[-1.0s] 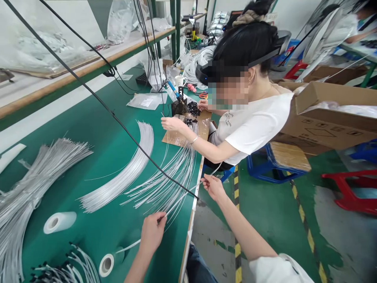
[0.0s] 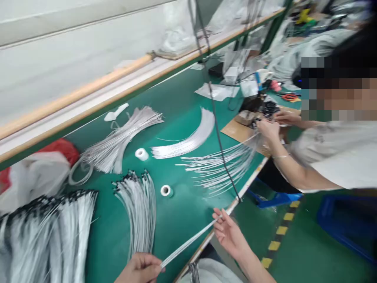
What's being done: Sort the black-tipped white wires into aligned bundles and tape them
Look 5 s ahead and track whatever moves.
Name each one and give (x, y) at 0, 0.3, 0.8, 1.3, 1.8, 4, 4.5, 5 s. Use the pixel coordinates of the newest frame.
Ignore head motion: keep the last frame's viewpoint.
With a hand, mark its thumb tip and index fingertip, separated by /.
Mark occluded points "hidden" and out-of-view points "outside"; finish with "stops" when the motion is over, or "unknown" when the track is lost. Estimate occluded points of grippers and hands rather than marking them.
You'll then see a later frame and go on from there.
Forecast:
bundle of black-tipped white wires: (140, 212) (140, 212) (140, 212) (140, 212) (143, 228) outside outside (81, 266)
thin strand of black-tipped white wires: (193, 239) (198, 237) (188, 242) (152, 247) hidden hidden hidden hidden
left hand: (162, 263)/(164, 272) (170, 256)/(171, 261) (160, 268)/(164, 274) outside (139, 263)/(139, 261) (81, 249)/(87, 254) (65, 252)/(71, 259) (86, 239)/(86, 240)
right hand: (219, 208)/(215, 210) (220, 207)/(221, 209) (206, 205)/(206, 211) (147, 213)/(148, 221) (146, 231)/(142, 215) outside/(10, 277) (125, 244)/(109, 239) (138, 233)/(128, 224)

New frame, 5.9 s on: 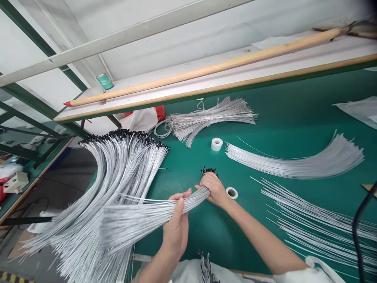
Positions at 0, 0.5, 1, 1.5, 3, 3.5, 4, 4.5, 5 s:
bundle of black-tipped white wires: (168, 211) (196, 207) (229, 203) (240, 203) (236, 210) (234, 212) (224, 210) (223, 206) (225, 208)
left hand: (180, 199)/(183, 195) (231, 266)/(232, 261) unknown
right hand: (199, 186)/(201, 190) (209, 174)/(214, 178) (221, 211)/(226, 213) (325, 228)/(325, 190) (269, 204)/(274, 212) (254, 206)/(262, 207) (244, 210)/(242, 202) (253, 202)/(251, 212) (240, 200)/(241, 200)

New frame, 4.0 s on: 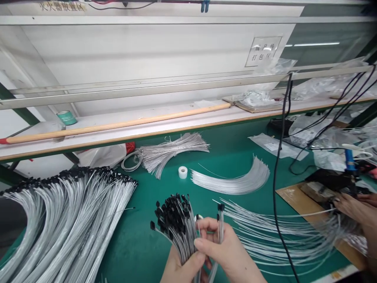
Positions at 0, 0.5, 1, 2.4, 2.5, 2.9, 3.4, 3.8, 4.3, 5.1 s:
left hand: (204, 243)/(205, 241) (198, 237)/(201, 243) (205, 243)/(206, 233) (195, 230)/(198, 235) (196, 231)/(198, 242) (193, 231)/(194, 224) (195, 233)/(194, 220) (194, 234)/(193, 221) (195, 239)/(195, 217) (194, 239)/(197, 232)
right hand: (195, 233)/(197, 227) (201, 223)/(203, 234) (192, 225)/(196, 225) (190, 217)/(193, 216) (191, 216)/(194, 220) (197, 215)/(199, 221) (191, 221)/(194, 221) (192, 222)/(196, 219) (193, 221)/(195, 221) (195, 221)/(200, 223)

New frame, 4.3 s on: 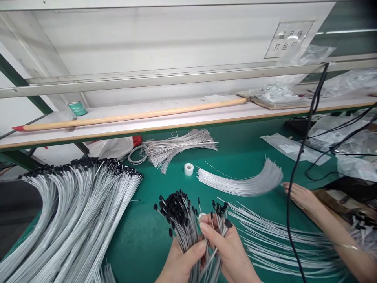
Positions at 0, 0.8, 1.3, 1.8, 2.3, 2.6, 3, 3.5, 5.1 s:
left hand: (202, 240)/(202, 217) (201, 240)/(204, 233) (198, 233)/(201, 247) (204, 242)/(207, 246) (199, 236)/(200, 239) (205, 243)/(207, 247) (201, 237)/(202, 234) (201, 237)/(202, 244) (203, 237)/(200, 220)
right hand: (202, 221)/(202, 221) (204, 222)/(208, 225) (200, 222)/(203, 220) (199, 222)/(203, 227) (208, 214)/(207, 230) (195, 220)/(199, 224) (200, 218)/(205, 224) (207, 215)/(208, 231) (195, 223)/(199, 226)

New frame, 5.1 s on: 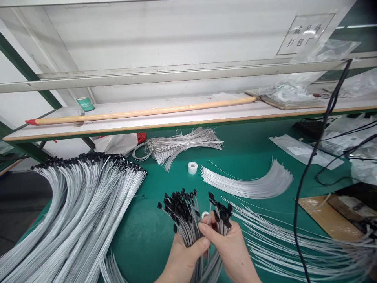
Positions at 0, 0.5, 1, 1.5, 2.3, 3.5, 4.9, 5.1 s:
left hand: (208, 235)/(204, 219) (203, 229)/(205, 234) (202, 230)/(203, 234) (203, 230)/(204, 230) (201, 229)/(203, 233) (199, 228)/(200, 219) (201, 224)/(202, 224) (200, 224)/(199, 224)
right hand: (200, 221)/(203, 224) (207, 219)/(208, 224) (203, 217)/(204, 219) (203, 218)/(204, 221) (211, 217)/(213, 234) (197, 218)/(201, 216) (203, 216)/(204, 216) (205, 215)/(208, 216)

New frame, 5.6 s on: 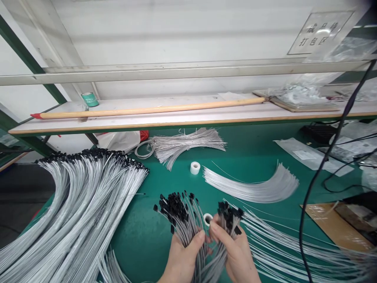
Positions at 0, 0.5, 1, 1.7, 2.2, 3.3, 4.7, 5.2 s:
bundle of black-tipped white wires: (191, 233) (192, 234) (192, 234) (194, 223) (189, 219) (189, 210) stops
left hand: (203, 229)/(203, 230) (204, 230)/(199, 218) (205, 230)/(201, 217) (207, 221)/(204, 212) (194, 212)/(193, 212) (195, 204)/(195, 204) (193, 202)/(192, 206) (193, 203)/(191, 206)
right hand: (212, 219)/(212, 219) (207, 220)/(209, 221) (202, 221)/(206, 222) (198, 213)/(203, 216) (200, 204)/(200, 210) (190, 198)/(194, 202) (193, 195)/(197, 200) (195, 190)/(199, 204)

